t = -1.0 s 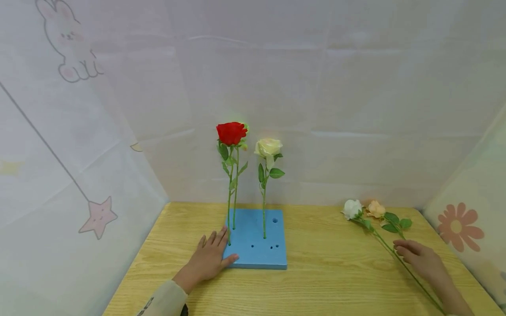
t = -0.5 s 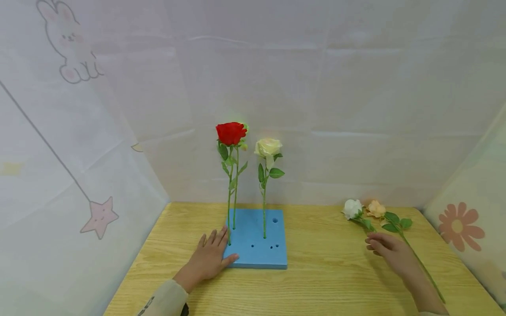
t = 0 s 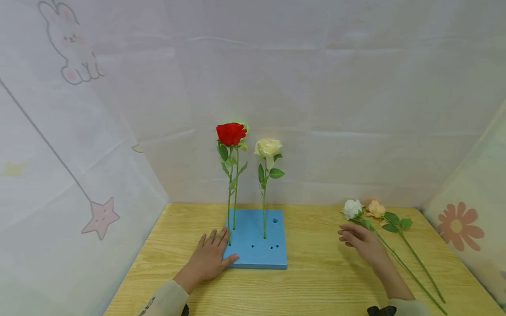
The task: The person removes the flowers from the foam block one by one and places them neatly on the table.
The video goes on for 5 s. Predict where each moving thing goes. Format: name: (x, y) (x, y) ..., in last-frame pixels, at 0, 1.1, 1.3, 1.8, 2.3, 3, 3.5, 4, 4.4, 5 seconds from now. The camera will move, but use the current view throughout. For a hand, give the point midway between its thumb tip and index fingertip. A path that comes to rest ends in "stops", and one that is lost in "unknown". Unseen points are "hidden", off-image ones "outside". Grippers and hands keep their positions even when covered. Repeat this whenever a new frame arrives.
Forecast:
pale yellow rose: (266, 177) (266, 177) (266, 177) (266, 177) (266, 177) (266, 177) (266, 177) (265, 177) (265, 175) (265, 166)
right hand: (335, 229) (294, 215) (289, 213) (279, 209) (270, 206) (261, 203) (258, 203) (255, 205) (254, 204) (254, 198)

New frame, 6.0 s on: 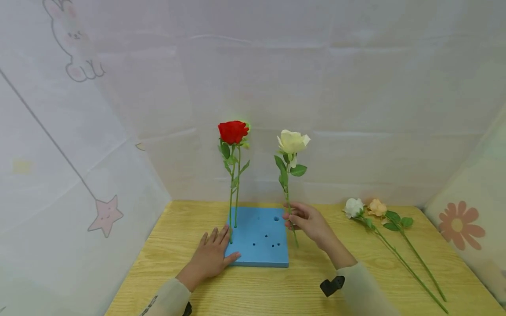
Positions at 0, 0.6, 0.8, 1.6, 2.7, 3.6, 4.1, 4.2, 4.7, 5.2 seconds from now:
pale yellow rose: (288, 175) (305, 185) (311, 189) (328, 199) (343, 219) (352, 230) (347, 235) (346, 234) (345, 235) (344, 231)
right hand: (280, 210) (296, 220) (302, 222) (320, 233) (340, 247) (349, 253) (349, 254) (349, 254) (348, 257) (352, 252)

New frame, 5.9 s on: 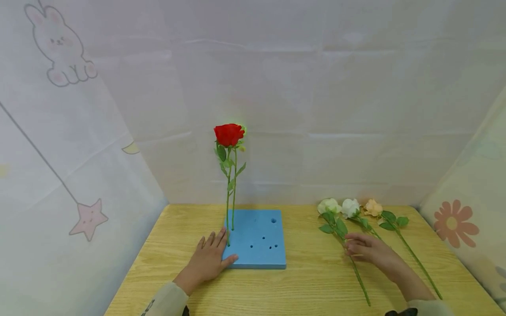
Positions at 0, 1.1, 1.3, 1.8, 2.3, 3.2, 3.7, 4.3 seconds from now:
right hand: (341, 240) (312, 231) (307, 229) (297, 225) (284, 222) (264, 216) (255, 213) (244, 211)

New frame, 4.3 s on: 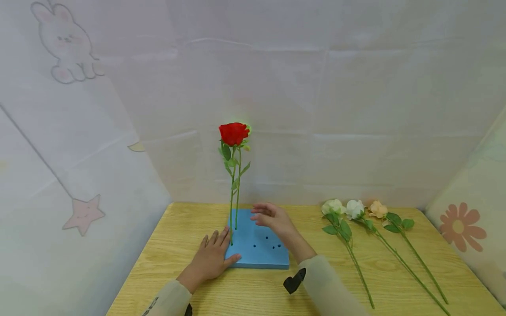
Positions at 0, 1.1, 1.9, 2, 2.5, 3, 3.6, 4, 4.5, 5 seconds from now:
red rose: (232, 180) (232, 180) (233, 180) (233, 180) (231, 181) (230, 180) (234, 174) (236, 170) (240, 171) (249, 176)
right hand: (248, 211) (231, 208) (221, 208) (221, 209) (219, 211) (218, 211) (219, 207) (221, 205) (227, 206) (235, 210)

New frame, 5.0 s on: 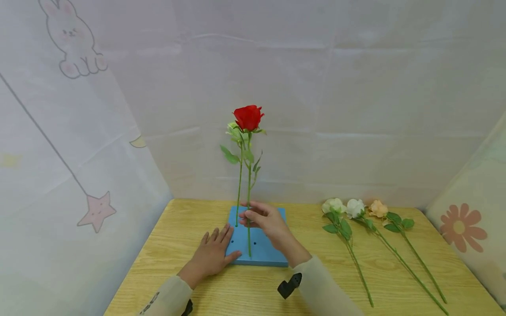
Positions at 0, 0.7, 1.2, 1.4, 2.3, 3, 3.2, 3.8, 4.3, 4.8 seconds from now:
red rose: (250, 174) (269, 183) (284, 191) (289, 194) (310, 213) (320, 230) (321, 232) (322, 238) (321, 244) (323, 248)
right hand: (236, 208) (256, 213) (272, 220) (278, 222) (300, 233) (312, 246) (314, 248) (316, 255) (316, 260) (317, 265)

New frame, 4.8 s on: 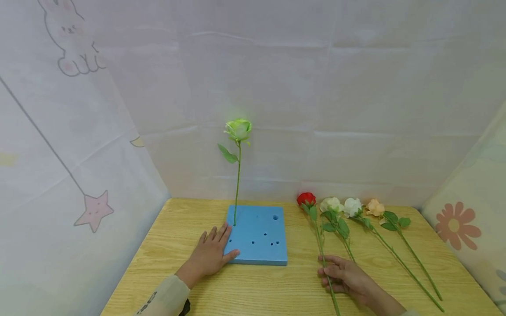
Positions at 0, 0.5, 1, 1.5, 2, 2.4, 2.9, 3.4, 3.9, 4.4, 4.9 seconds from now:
red rose: (322, 248) (329, 248) (330, 247) (328, 247) (311, 242) stops
right hand: (315, 264) (319, 265) (319, 265) (323, 263) (316, 245) (301, 227) (285, 216) (270, 206) (258, 200) (248, 197) (239, 196)

